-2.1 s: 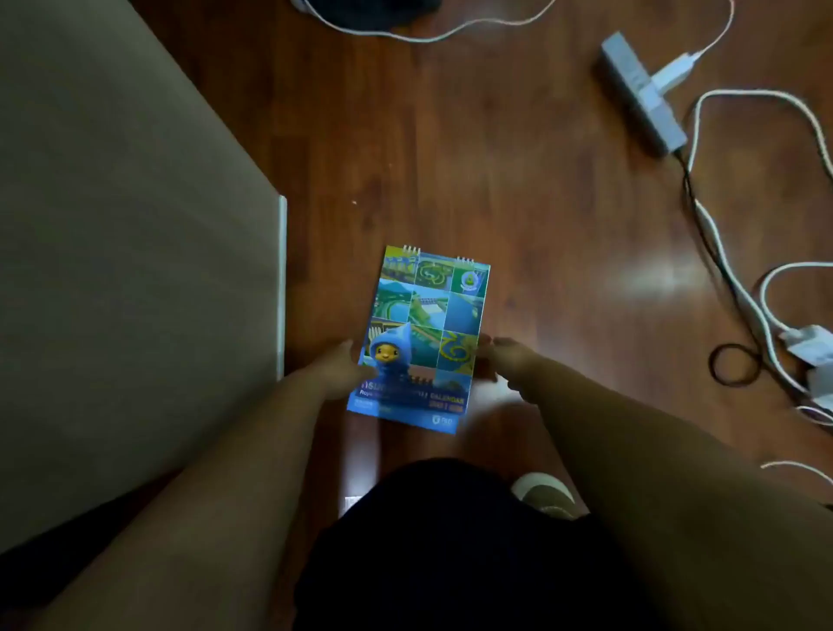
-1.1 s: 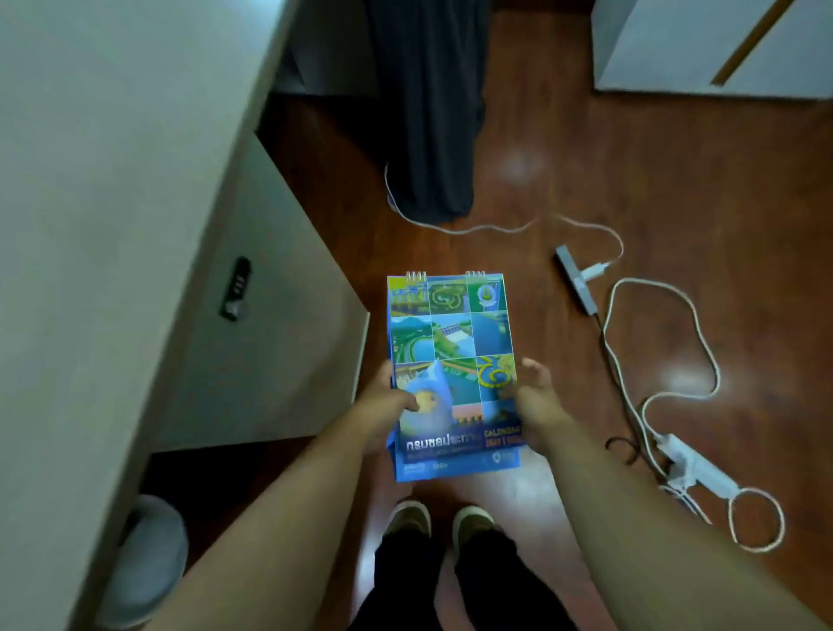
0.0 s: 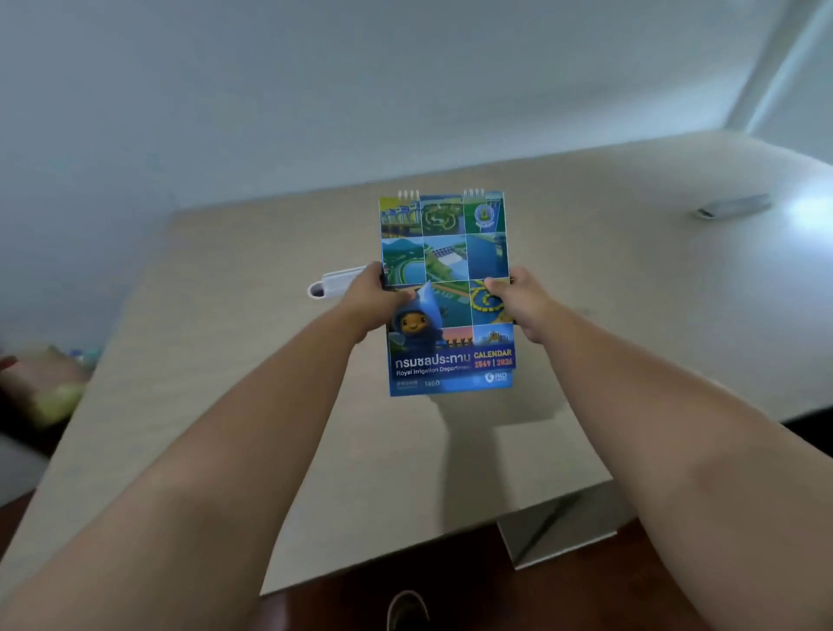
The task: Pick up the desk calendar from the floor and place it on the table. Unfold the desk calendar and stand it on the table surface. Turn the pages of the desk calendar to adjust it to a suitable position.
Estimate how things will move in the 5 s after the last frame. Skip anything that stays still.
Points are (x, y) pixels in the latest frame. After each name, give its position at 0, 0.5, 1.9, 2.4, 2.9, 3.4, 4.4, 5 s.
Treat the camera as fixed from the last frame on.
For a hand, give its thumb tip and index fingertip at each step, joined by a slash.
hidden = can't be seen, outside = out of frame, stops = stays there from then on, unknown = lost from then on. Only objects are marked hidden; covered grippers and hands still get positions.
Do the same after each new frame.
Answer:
blue spiral-bound desk calendar: (448, 294) (371, 256) (373, 290) (374, 293) (365, 237) (386, 325) (387, 315) (388, 289)
left hand: (415, 291)/(402, 279) (341, 265)/(329, 255) (364, 334)/(331, 306) (351, 332)/(338, 306) (256, 173)/(274, 160) (325, 262)/(327, 267) (306, 268)/(316, 276) (342, 245)/(347, 247)
right hand: (482, 279)/(488, 284) (401, 252)/(410, 252) (408, 314)/(424, 289) (414, 309)/(418, 303) (419, 148)/(405, 135) (381, 246)/(385, 249) (405, 240)/(406, 253) (402, 232)/(399, 228)

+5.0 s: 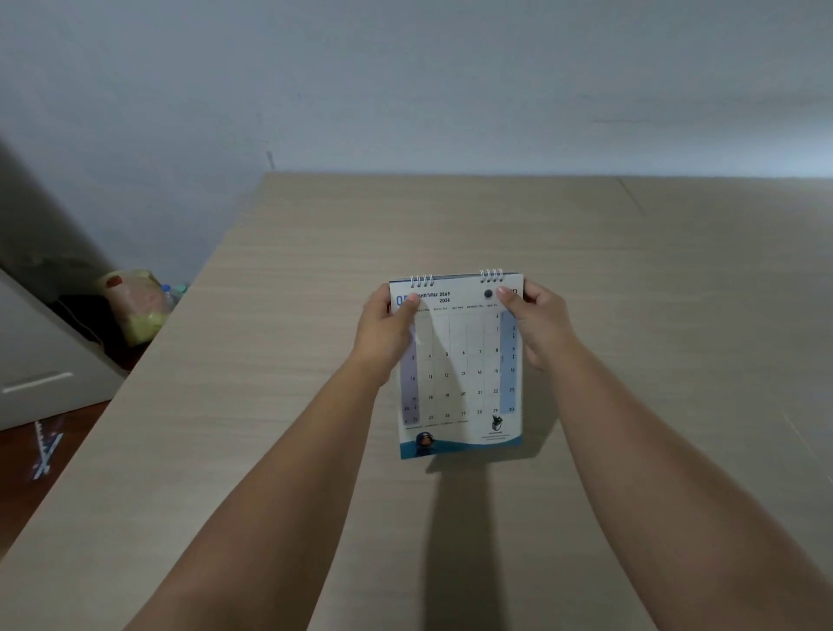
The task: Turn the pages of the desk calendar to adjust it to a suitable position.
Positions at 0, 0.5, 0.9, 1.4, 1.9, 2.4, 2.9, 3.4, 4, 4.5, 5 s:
blue spiral-bound desk calendar: (458, 364) (451, 357) (454, 348) (449, 360) (463, 378) (458, 374) (441, 350) (448, 360) (444, 368) (446, 391) (441, 367)
left hand: (415, 297)/(420, 300) (404, 284)/(393, 294) (403, 267)/(386, 280) (393, 296)/(389, 306) (399, 307)/(400, 313) (394, 318)/(398, 322) (373, 305)/(377, 303) (397, 337)/(403, 344) (378, 326)/(418, 329) (392, 326)/(413, 332) (394, 343)/(403, 331)
right hand: (494, 294)/(492, 287) (493, 278)/(497, 276) (496, 267)/(506, 278) (510, 289)/(508, 302) (526, 288)/(519, 302) (525, 305)/(522, 309) (503, 297)/(510, 300) (480, 365)/(507, 337) (473, 394)/(508, 356) (502, 412)/(506, 396) (481, 264)/(474, 254)

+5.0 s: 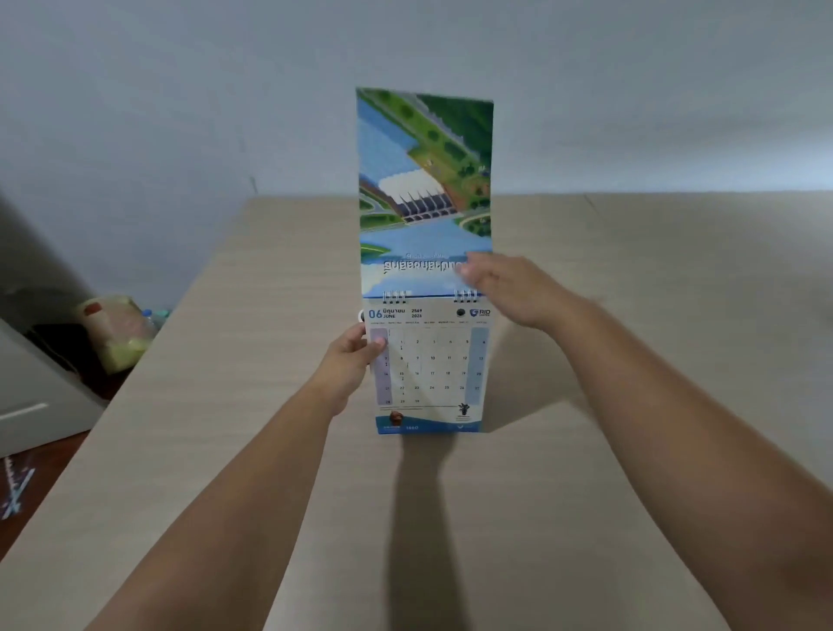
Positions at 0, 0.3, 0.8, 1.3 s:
blue spiral-bound desk calendar: (428, 364) (429, 364) (421, 331) (422, 317)
left hand: (383, 345)/(391, 333) (384, 346)/(393, 335) (369, 263)/(379, 280) (365, 243)/(387, 281)
right hand: (461, 265)/(455, 258) (466, 315)/(482, 302) (460, 290)/(462, 284) (465, 317)/(470, 309)

